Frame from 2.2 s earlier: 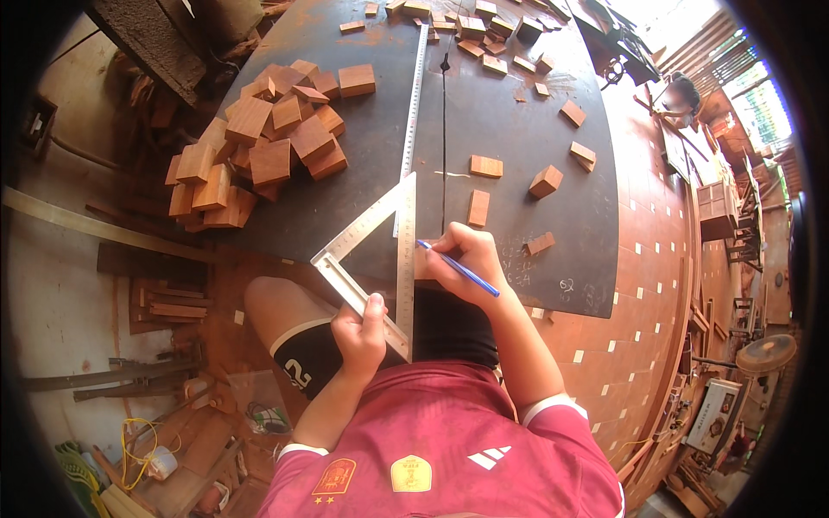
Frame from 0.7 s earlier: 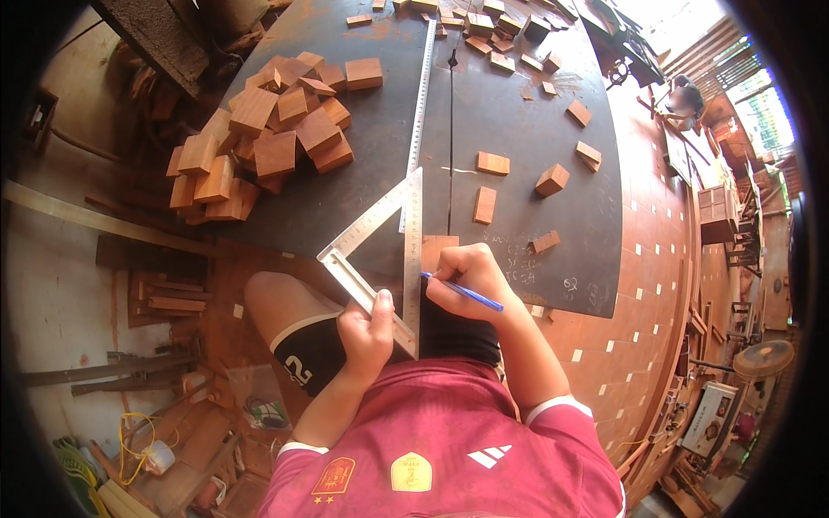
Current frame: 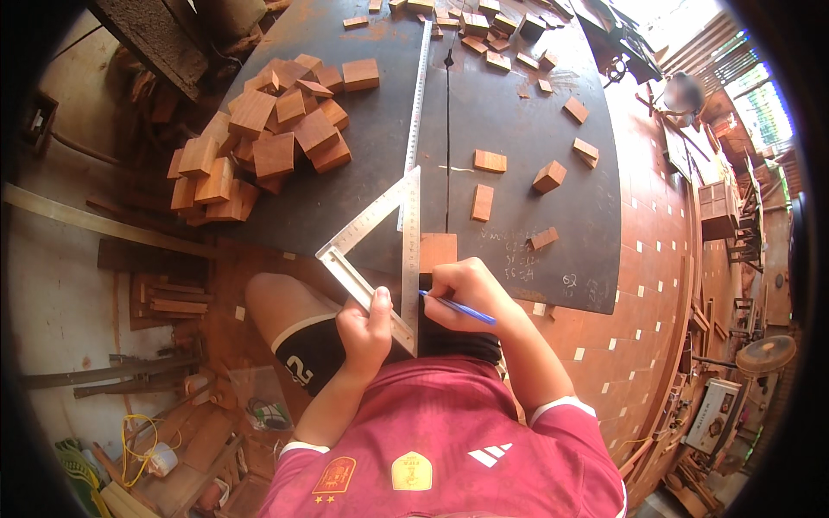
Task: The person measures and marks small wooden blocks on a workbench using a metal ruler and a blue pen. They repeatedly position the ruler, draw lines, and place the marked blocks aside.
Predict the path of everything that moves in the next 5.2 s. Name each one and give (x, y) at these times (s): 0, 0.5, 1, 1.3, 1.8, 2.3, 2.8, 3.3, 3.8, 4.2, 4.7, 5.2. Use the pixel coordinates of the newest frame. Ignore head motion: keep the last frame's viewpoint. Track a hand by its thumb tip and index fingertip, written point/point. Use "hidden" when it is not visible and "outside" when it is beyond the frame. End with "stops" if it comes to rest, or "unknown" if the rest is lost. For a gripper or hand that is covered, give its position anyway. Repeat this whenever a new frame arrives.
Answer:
metal triangle square: (411, 251) (425, 251) (424, 251) (424, 251) (424, 252) (425, 251) (392, 246) (434, 251) (437, 250) (438, 250) (438, 249) (427, 247)
blue pen: (459, 308) (483, 265) (477, 259) (474, 258) (473, 259) (473, 265) (502, 299) (493, 259) (486, 262) (482, 265) (486, 263) (498, 308)
left hand: (381, 290)/(388, 302) (395, 288)/(399, 299) (396, 291)/(399, 302) (396, 291)/(399, 302) (397, 290)/(402, 303) (397, 289)/(404, 305) (357, 293)/(369, 303) (400, 284)/(403, 300) (406, 284)/(409, 298) (410, 286)/(411, 300) (410, 289)/(413, 302) (389, 288)/(397, 301)
right hand: (431, 296)/(448, 295) (452, 247)/(455, 245) (446, 243)/(451, 246) (444, 243)/(452, 247) (444, 242)/(455, 250) (443, 253)/(454, 259) (467, 281)/(478, 284) (461, 242)/(467, 242) (456, 243)/(463, 245) (454, 242)/(462, 248) (455, 244)/(466, 249) (464, 295)/(474, 297)

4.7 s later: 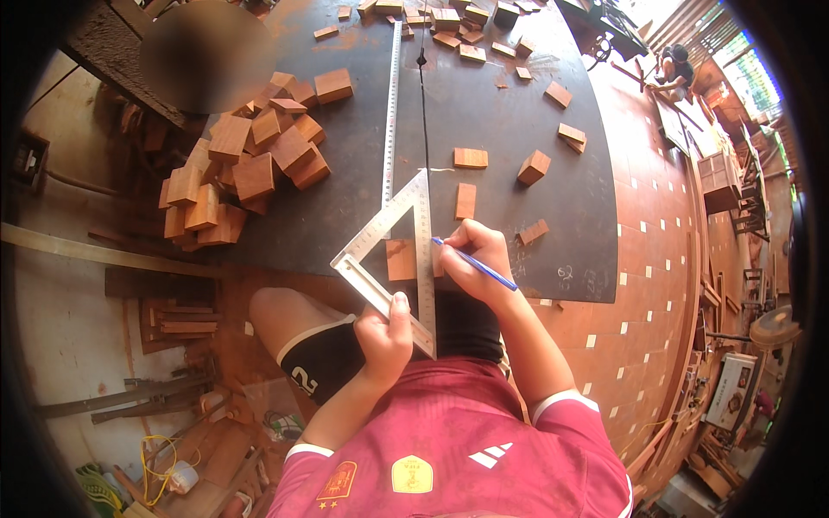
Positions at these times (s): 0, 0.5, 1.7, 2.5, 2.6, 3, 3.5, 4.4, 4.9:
metal triangle square: (424, 254) (412, 253) (347, 228) (356, 224) stops
blue pen: (475, 263) (490, 308) (464, 265) (462, 279) (461, 277) (452, 275) (440, 275) (436, 269) (434, 278)
long metal ruler: (391, 119) (391, 119) (391, 119) (391, 119) (391, 119) (391, 119) (393, 118) (380, 173) (372, 163)
left hand: (399, 296)/(404, 308) (379, 296)/(389, 308) (389, 297)/(366, 258) (395, 266)/(386, 258) (396, 278)/(386, 269) (394, 265)/(386, 248) (384, 220)/(365, 216) (350, 296)/(349, 296) (354, 308)/(352, 304)
right hand: (442, 246)/(453, 251) (454, 298)/(465, 298) (438, 275)/(442, 236) (439, 276)/(440, 247) (437, 276)/(439, 245) (424, 281)/(441, 238) (408, 290)/(438, 238) (413, 285)/(428, 233) (413, 296)/(420, 246)

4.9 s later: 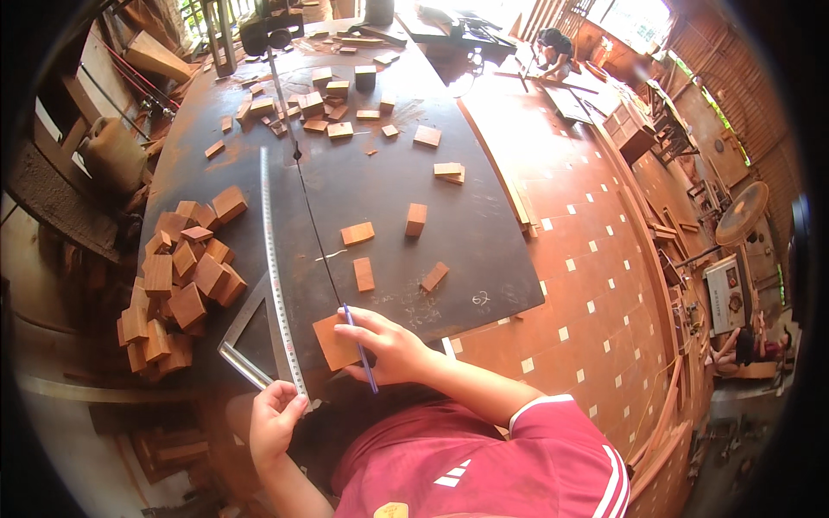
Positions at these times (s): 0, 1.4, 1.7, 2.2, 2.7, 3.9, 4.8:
blue pen: (360, 348) (365, 347) (364, 348) (364, 346) (378, 351) (374, 350) (371, 342)
left hand: (305, 395)/(302, 391) (329, 359)/(329, 356) (327, 359)/(328, 356) (327, 359)/(325, 356) (327, 359)/(326, 355) stops
right hand: (350, 369)/(336, 326) (353, 365)/(339, 325) (352, 366)/(339, 326) (352, 365)/(340, 324) (350, 349)/(342, 343) (341, 359)/(357, 354) (332, 348)/(349, 342)

